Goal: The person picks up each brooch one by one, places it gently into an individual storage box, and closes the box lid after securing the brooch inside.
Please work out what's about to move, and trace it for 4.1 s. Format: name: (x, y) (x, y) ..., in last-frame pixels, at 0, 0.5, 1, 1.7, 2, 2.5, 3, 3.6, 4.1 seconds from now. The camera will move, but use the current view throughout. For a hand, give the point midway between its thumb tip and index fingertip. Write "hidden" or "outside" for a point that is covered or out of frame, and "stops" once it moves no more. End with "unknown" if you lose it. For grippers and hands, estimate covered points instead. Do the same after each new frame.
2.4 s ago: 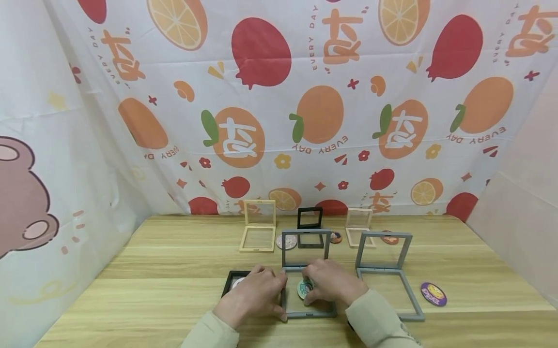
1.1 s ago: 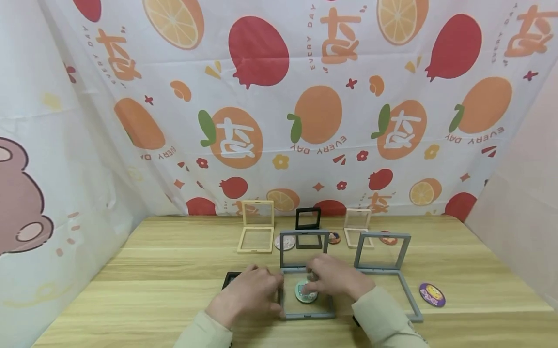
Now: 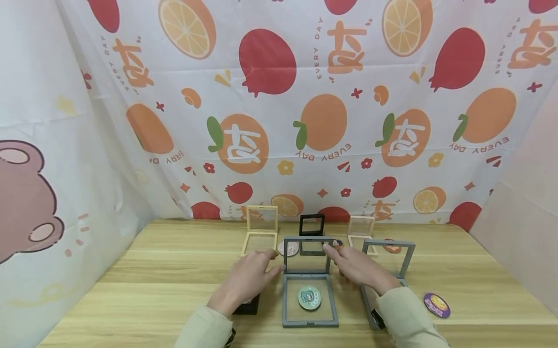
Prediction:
left hand: (267, 263) (271, 250) (273, 244) (274, 241) (276, 247) (275, 254) (277, 258) (279, 265) (281, 269)
right hand: (317, 262) (316, 246) (313, 245) (314, 242) (314, 241) (311, 254) (311, 262) (311, 268) (311, 273)

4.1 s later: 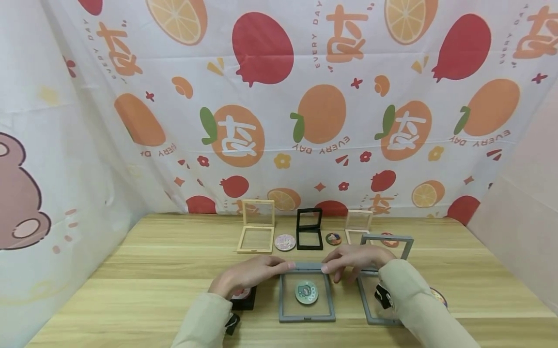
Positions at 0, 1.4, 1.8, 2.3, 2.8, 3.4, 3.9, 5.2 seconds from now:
left hand: (278, 265) (277, 279) (278, 283) (275, 298) (276, 292) (275, 296) (272, 299) (272, 300)
right hand: (308, 268) (305, 278) (306, 280) (305, 285) (305, 291) (307, 299) (307, 301) (307, 304)

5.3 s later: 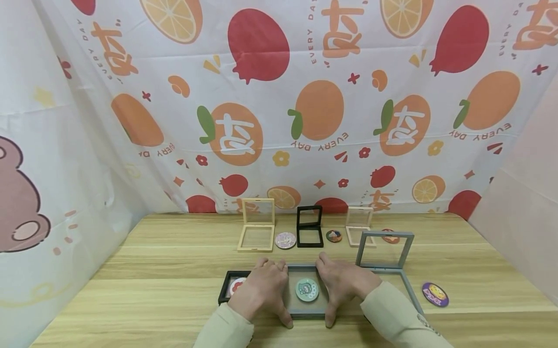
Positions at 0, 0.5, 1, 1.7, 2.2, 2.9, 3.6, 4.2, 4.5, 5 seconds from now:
left hand: (273, 297) (272, 298) (272, 297) (272, 294) (284, 289) (311, 281) (333, 289) (346, 292) (346, 295) (347, 299)
right hand: (307, 301) (306, 302) (306, 302) (306, 298) (304, 283) (337, 277) (354, 276) (377, 274) (387, 274) (391, 277)

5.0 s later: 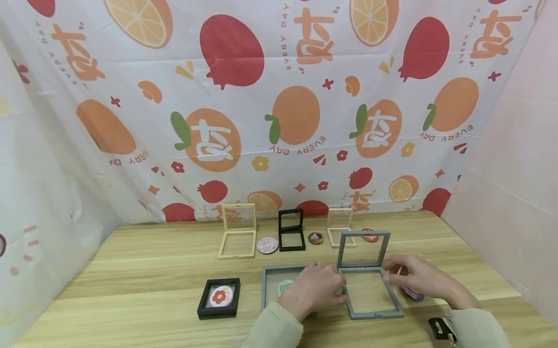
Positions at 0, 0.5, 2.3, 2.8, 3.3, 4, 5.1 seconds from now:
round purple and yellow brooch: (413, 292) (413, 292) hidden (399, 280) (388, 279) (379, 282) (370, 284)

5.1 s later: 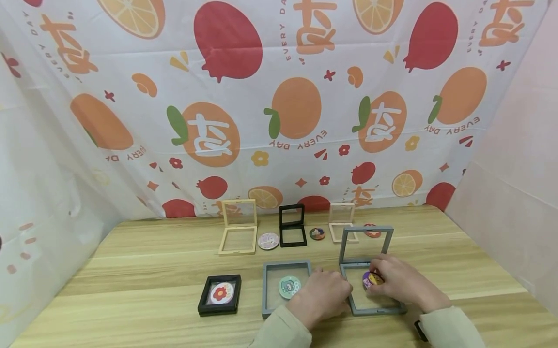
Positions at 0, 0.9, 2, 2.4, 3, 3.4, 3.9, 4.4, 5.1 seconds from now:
left hand: (329, 307) (329, 305) (331, 292) (328, 259) (327, 233) (331, 232) (332, 235) (332, 242) (339, 249)
right hand: (354, 286) (351, 289) (371, 271) (388, 239) (376, 230) (367, 231) (365, 237) (370, 243) (371, 252)

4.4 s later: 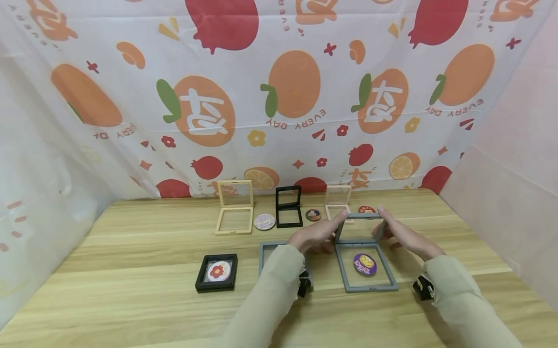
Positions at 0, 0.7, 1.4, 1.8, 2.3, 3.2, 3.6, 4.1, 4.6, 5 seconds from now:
left hand: (327, 222) (334, 229) (330, 236) (334, 242) (335, 246) (332, 262) (331, 266) (331, 270) (333, 276) (331, 282)
right hand: (364, 224) (366, 233) (365, 239) (363, 246) (364, 249) (364, 254) (365, 257) (364, 261) (363, 265) (363, 266)

